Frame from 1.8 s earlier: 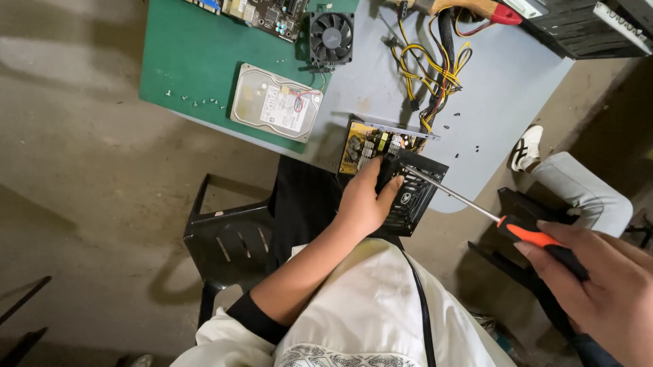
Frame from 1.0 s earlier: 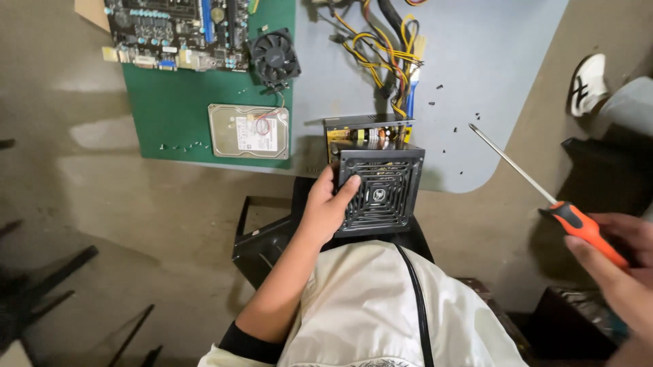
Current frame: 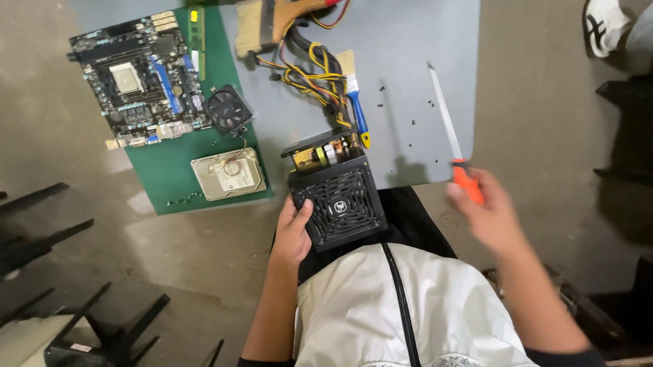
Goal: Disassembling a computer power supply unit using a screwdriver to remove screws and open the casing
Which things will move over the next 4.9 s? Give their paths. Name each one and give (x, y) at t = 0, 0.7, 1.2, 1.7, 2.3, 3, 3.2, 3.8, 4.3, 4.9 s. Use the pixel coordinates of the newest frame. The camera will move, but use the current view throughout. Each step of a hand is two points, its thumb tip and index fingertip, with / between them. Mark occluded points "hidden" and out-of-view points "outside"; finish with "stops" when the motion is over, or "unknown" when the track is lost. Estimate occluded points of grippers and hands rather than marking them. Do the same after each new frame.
orange and black screwdriver: (456, 153) (422, 152) (419, 146) (457, 127) (419, 44) stops
small black screw: (382, 89) (382, 89) (382, 89) (382, 89) (382, 89) (411, 141) (417, 153) (439, 193) hidden hidden
left hand: (310, 199)/(304, 178) (315, 205)/(310, 182) (323, 204)/(321, 193) (322, 205)/(322, 195) (319, 206)/(323, 193) (324, 203)/(322, 196) (324, 203)/(323, 195) (324, 200)/(326, 187) stops
right hand: (452, 191)/(459, 178) (373, 194)/(394, 180) (374, 192)/(394, 178) (478, 160)/(483, 138) (440, 69)/(449, 26) (382, 85)/(384, 88) (405, 90)/(409, 88) (444, 197)/(446, 190) (370, 176)/(372, 171) (370, 165)/(378, 157)

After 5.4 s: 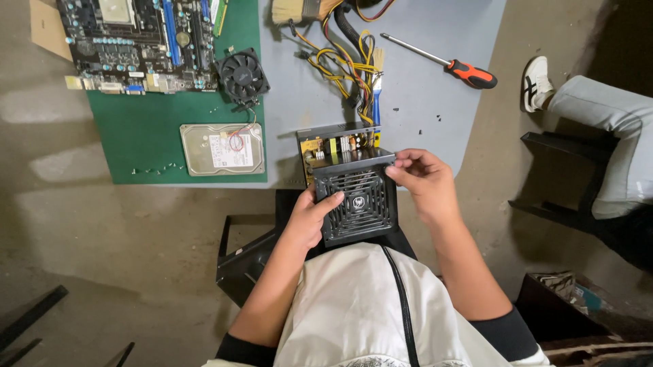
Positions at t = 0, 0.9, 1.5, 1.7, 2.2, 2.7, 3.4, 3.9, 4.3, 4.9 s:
orange and black screwdriver: (442, 61) (473, 51) (506, 196) (496, 195) (493, 192) (492, 192) (480, 212) (476, 215) (474, 215) (443, 227)
right hand: (386, 169)/(397, 157) (501, 75)/(525, 56) (561, 217)/(589, 194) (540, 216)/(572, 195) (535, 216)/(568, 189) (537, 214)/(566, 188) (512, 253)/(556, 222) (511, 250)/(549, 221) (505, 255)/(544, 222) (503, 266)/(482, 250)

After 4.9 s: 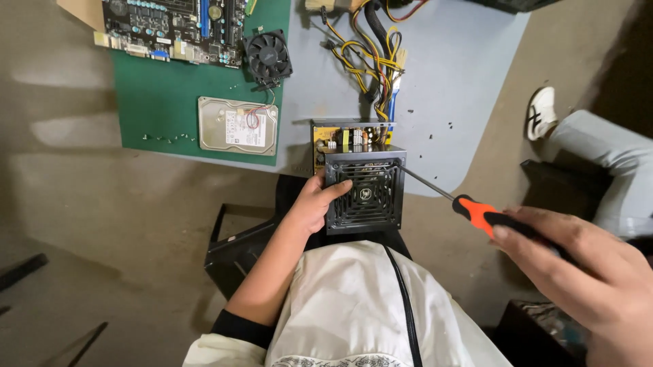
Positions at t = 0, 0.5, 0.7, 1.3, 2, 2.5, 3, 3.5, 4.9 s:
orange and black screwdriver: (464, 206) (466, 200) (465, 200) (461, 201) (443, 207) (459, 200) (446, 207) (459, 202) (432, 200)
right hand: (517, 252)/(498, 234) (505, 218)/(558, 219) (506, 236)/(538, 186) (506, 222)/(540, 209) (483, 241)/(520, 219) (507, 237)/(526, 201) (491, 242)/(517, 220) (503, 217)/(552, 206) (491, 229)/(510, 236)

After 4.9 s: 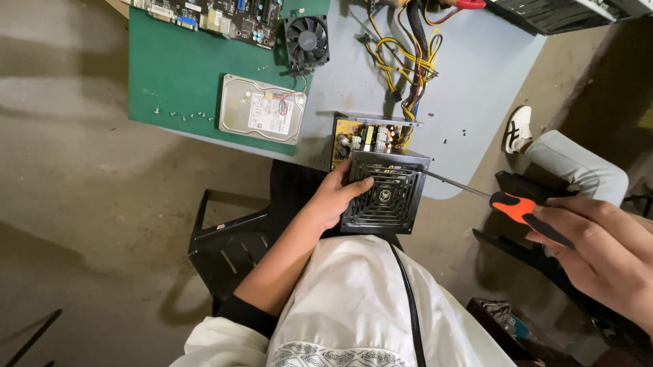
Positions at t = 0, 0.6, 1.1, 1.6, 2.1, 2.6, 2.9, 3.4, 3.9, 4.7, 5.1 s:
orange and black screwdriver: (499, 201) (502, 202) (499, 201) (498, 198) (505, 197) (584, 158) (512, 109) (484, 67) stops
black power supply cover with fan grille: (385, 193) (387, 189) (386, 190) (386, 190) (386, 189) (382, 188) (369, 191) (385, 195) (388, 191) (401, 187) (389, 188)
left hand: (372, 180)/(370, 161) (373, 179)/(370, 159) (372, 178)/(370, 160) (372, 179)/(370, 161) (371, 178)/(368, 160) (367, 173)/(362, 159) (358, 178)/(343, 161) (373, 184)/(370, 167) (364, 177)/(365, 158) (381, 185)/(370, 158) (378, 169)/(366, 150)
right hand: (540, 232)/(559, 240) (526, 232)/(566, 208) (533, 235)/(535, 214) (529, 230)/(543, 208) (534, 225)/(552, 205) (612, 190)/(609, 183) (534, 127)/(542, 125) (498, 92)/(508, 84) (422, 206)/(421, 190) (420, 194)/(419, 175) (402, 206)/(406, 185)

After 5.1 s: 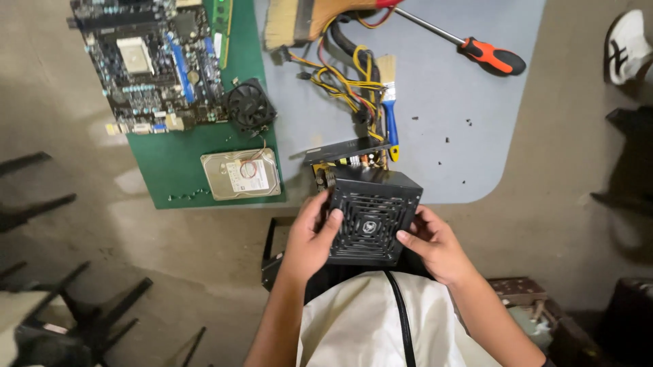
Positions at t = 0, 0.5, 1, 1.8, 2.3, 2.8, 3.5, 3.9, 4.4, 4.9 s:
black power supply cover with fan grille: (369, 222) (367, 229) (383, 227) (393, 216) (392, 214) (360, 208) (358, 211) (350, 204) (349, 194) (350, 194)
left hand: (340, 213)/(333, 191) (341, 206)/(338, 185) (362, 199)/(372, 180) (381, 189)/(396, 184) (385, 178)/(398, 170) (325, 172)/(295, 131) (328, 212)/(314, 184) (319, 199)/(308, 173) (317, 189)/(308, 170) (313, 183)/(304, 171)
right hand: (396, 234)/(398, 209) (374, 253)/(381, 220) (364, 255)/(370, 227) (370, 242)/(361, 234) (396, 220)/(405, 179) (386, 222)/(390, 176) (398, 231)/(397, 193) (388, 230)/(388, 186) (384, 217)/(385, 180) (390, 205)/(386, 176)

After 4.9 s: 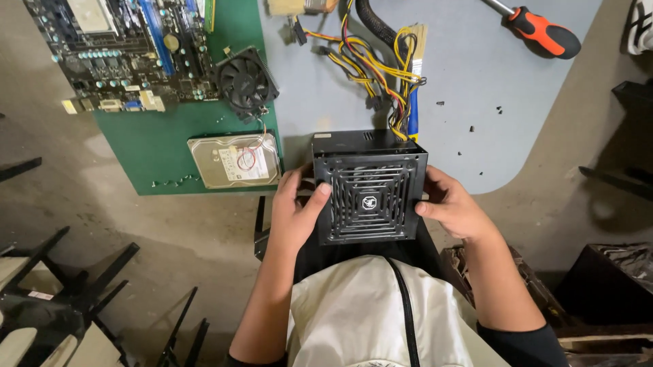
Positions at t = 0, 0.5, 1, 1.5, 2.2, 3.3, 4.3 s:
black power supply cover with fan grille: (369, 198) (366, 200) (365, 201) (360, 190) (374, 218) (371, 197) (398, 203)
left hand: (327, 183)/(313, 163) (319, 181)/(312, 164) (330, 220)/(308, 186) (327, 213)/(314, 191) (341, 257)/(323, 178) (370, 244)/(396, 174) (417, 217)/(424, 155)
right hand: (409, 207)/(403, 170) (403, 206)/(400, 173) (399, 231)/(402, 175) (394, 206)/(399, 175) (363, 237)/(409, 196) (340, 197)/(389, 191) (378, 212)/(393, 189)

